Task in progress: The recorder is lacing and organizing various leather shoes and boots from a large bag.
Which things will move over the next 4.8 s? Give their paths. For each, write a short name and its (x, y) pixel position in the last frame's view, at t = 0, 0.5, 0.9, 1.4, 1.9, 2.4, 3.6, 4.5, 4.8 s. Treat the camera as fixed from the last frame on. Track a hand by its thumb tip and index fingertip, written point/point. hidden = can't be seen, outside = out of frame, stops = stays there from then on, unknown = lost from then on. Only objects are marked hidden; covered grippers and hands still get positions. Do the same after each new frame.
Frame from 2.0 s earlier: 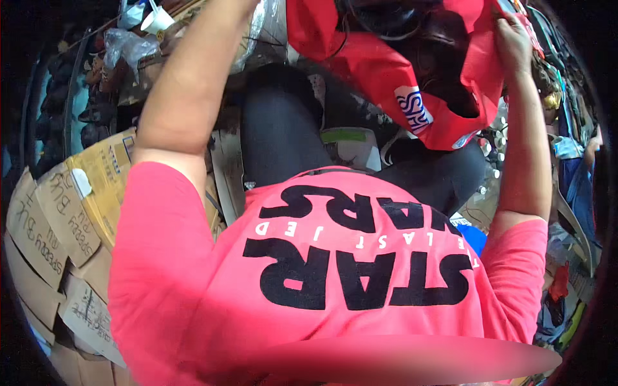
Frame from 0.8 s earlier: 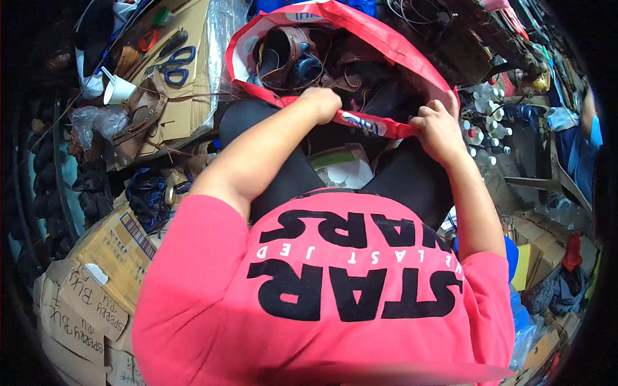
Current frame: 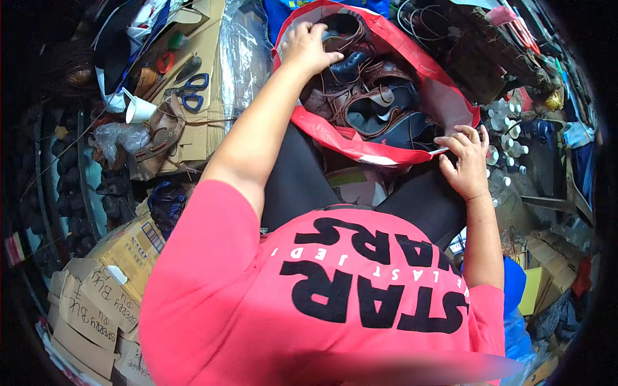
brown and navy leather shoe upper: (343, 41) (376, 113) (423, 123) (504, 163) (557, 165) (506, 175) (469, 177) (435, 157) (445, 168)
brown and navy leather shoe upper: hidden (320, 58) (329, 52) (358, 52) (483, 192) (460, 171) (449, 195) (429, 196) (443, 197)
left hand: (340, 56)/(325, 29) (343, 96)/(366, 83) (358, 60)/(342, 46) (351, 55)/(350, 39) (435, 114)/(458, 122) (495, 114)/(506, 132) (402, 117)/(378, 102) (392, 224)/(413, 212) (424, 242)/(415, 218)
right hand: (445, 157)/(442, 143) (465, 98)/(454, 72) (474, 111)/(454, 100) (553, 184)/(542, 154) (536, 212)/(549, 187) (461, 226)/(465, 213) (439, 245)/(450, 231) (466, 184)/(457, 180) (499, 188)/(483, 185)

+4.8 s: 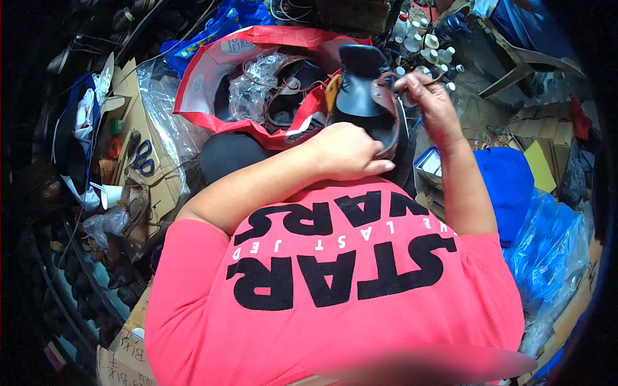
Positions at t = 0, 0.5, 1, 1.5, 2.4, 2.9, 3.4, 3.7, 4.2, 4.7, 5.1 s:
brown and navy leather shoe upper: (365, 101) (375, 107) (372, 105) (382, 123) (378, 111) (376, 110) (378, 105) (369, 103) (372, 106) (382, 122) (384, 121)
brown and navy leather shoe upper: (365, 121) (372, 121) (373, 129) (383, 139) (381, 133) (380, 134) (381, 131) (371, 131) (374, 134) (382, 143) (386, 142)
left hand: (384, 172)/(365, 158) (414, 175)/(391, 167) (335, 83)/(346, 98) (432, 76)/(427, 67) (367, 55)/(381, 47) (369, 62)/(360, 51) (305, 82)/(294, 78) (356, 85)/(351, 68) (361, 79)/(351, 90) (366, 105)/(358, 97) (390, 73)/(399, 55)
right hand: (411, 79)/(399, 89) (388, 74)/(384, 68) (420, 47)/(416, 57) (370, 84)/(360, 67) (382, 69)/(379, 64) (434, 61)/(409, 72) (465, 102)/(458, 124) (441, 130)/(439, 121) (437, 99)/(434, 112) (381, 91)/(365, 78) (400, 61)/(381, 70)

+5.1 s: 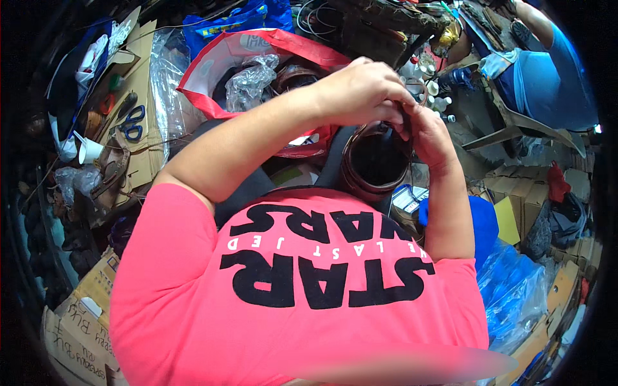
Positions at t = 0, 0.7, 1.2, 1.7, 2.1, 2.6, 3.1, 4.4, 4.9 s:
brown and navy leather shoe upper: (377, 150) (380, 149) (379, 149) (370, 145) (368, 142) (355, 134) (428, 150) hidden hidden
brown and navy leather shoe upper: (374, 169) (376, 169) (374, 170) (365, 167) (363, 162) (350, 154) (417, 162) hidden hidden
crumpled clear plastic bag: (249, 83) (249, 83) (249, 83) (249, 83) (249, 83) (249, 83) (249, 83) (253, 88) (222, 83)
left hand: (395, 109)/(407, 95) (383, 113)/(385, 92) (386, 116)/(398, 104) (386, 94)/(384, 108) (385, 80)/(378, 97) (364, 89)/(350, 91) (395, 154)/(405, 100) (239, 101)/(245, 91) (216, 85)/(219, 81)
right hand: (406, 100)/(386, 104) (399, 96)/(393, 95) (404, 96)/(409, 99) (385, 124)/(387, 114) (380, 108)/(380, 114) (385, 137)/(385, 136) (434, 178)/(447, 148) (385, 183)/(385, 184) (389, 110)/(384, 104)

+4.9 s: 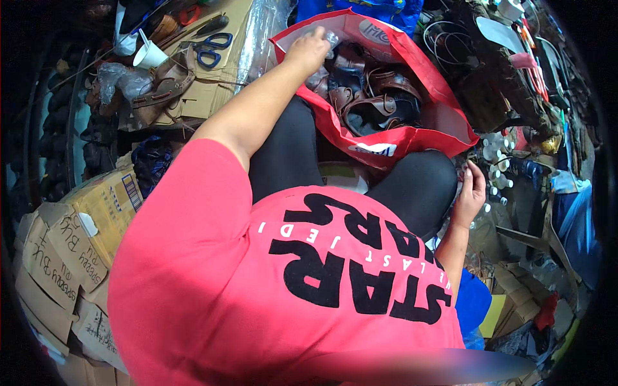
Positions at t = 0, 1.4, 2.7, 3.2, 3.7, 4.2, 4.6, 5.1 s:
brown and navy leather shoe upper: (375, 111) (398, 98) (499, 203) (442, 187) (447, 185) (461, 196) stops
brown and navy leather shoe upper: hidden hidden (375, 109) (376, 102) (392, 87) (398, 94) (404, 122) (434, 137)
left hand: (319, 50)/(324, 47) (382, 76)/(405, 60) (402, 77)/(404, 72) (369, 123)/(368, 119) (338, 46)/(365, 50) (341, 48)/(368, 53) (395, 90)/(403, 99) (349, 109)/(345, 97)
right hand: (466, 173)/(466, 165) (413, 137)/(386, 131) (484, 274)/(533, 217) (426, 246)/(435, 218) (438, 248)/(440, 228) (440, 244)/(447, 233) stops

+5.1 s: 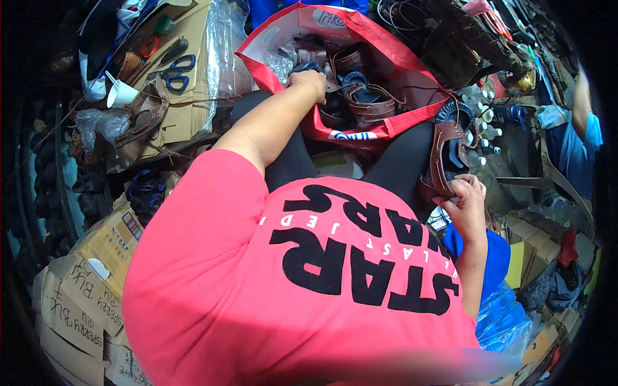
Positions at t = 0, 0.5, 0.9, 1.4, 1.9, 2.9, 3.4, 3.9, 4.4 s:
brown and navy leather shoe upper: (450, 150) (451, 151) (449, 149) (449, 152) (454, 161) (466, 138) (467, 139) (457, 142) (461, 136)
brown and navy leather shoe upper: (309, 75) (308, 81) (319, 55) (331, 58) (358, 72) (432, 146) (432, 145) (427, 161) (430, 147)
left hand: (321, 99)/(314, 89) (327, 116)/(325, 113) (281, 16)/(309, 13) (284, 20)/(313, 19) (338, 39)/(360, 47) (417, 141)/(434, 122) (417, 137)/(433, 116) (406, 150)/(424, 132) (358, 68)/(348, 51)
right hand: (440, 202)/(448, 192) (438, 202)/(446, 192) (437, 199)/(445, 189) (438, 200)/(446, 189) (453, 191)/(457, 179) (453, 179)/(453, 165) (441, 192)/(452, 169) (431, 210)/(447, 192) (436, 188)/(440, 176)

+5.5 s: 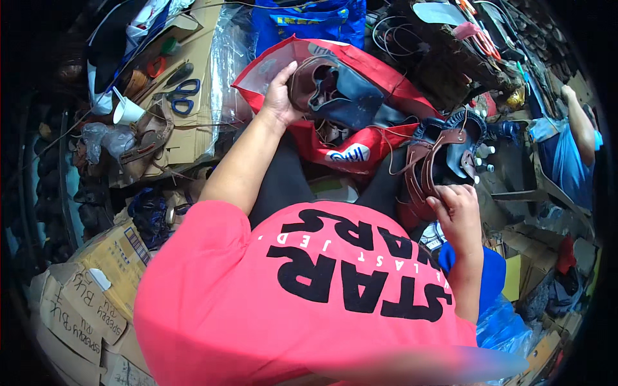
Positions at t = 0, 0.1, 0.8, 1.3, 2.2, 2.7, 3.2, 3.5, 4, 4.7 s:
brown and navy leather shoe upper: (449, 156) (451, 157) (462, 152) (460, 147) (387, 159) (401, 146) (234, 81) (165, 87) (177, 82) (177, 82)
brown and navy leather shoe upper: (371, 103) (371, 103) (371, 103) (371, 103) (371, 103) (371, 103) (371, 103) (371, 103) (371, 103) (401, 105)
brown and navy leather shoe upper: (423, 172) (422, 175) (425, 178) (421, 174) (393, 178) (408, 169) (254, 107) (180, 100) (185, 95) (185, 95)
brown and navy leather shoe upper: (336, 92) (340, 93) (337, 80) (340, 100) (302, 75) (172, 132) (156, 136) stops
left hand: (294, 59)/(317, 61) (285, 62)/(311, 61) (275, 55)/(304, 51) (341, 89)/(331, 65) (295, 97)/(287, 71) (162, 153)/(164, 141) (150, 166)/(157, 155) (152, 166)/(161, 154) (156, 166)/(137, 162) (308, 146)/(301, 111)
right hand: (433, 199)/(436, 191) (433, 200)/(436, 193) (438, 195)/(442, 184) (440, 193)/(444, 181) (411, 203)/(421, 172) (423, 184)/(434, 168) (302, 103)/(290, 80) (217, 92)/(203, 75) (277, 61)/(270, 46) (450, 106)/(421, 97)

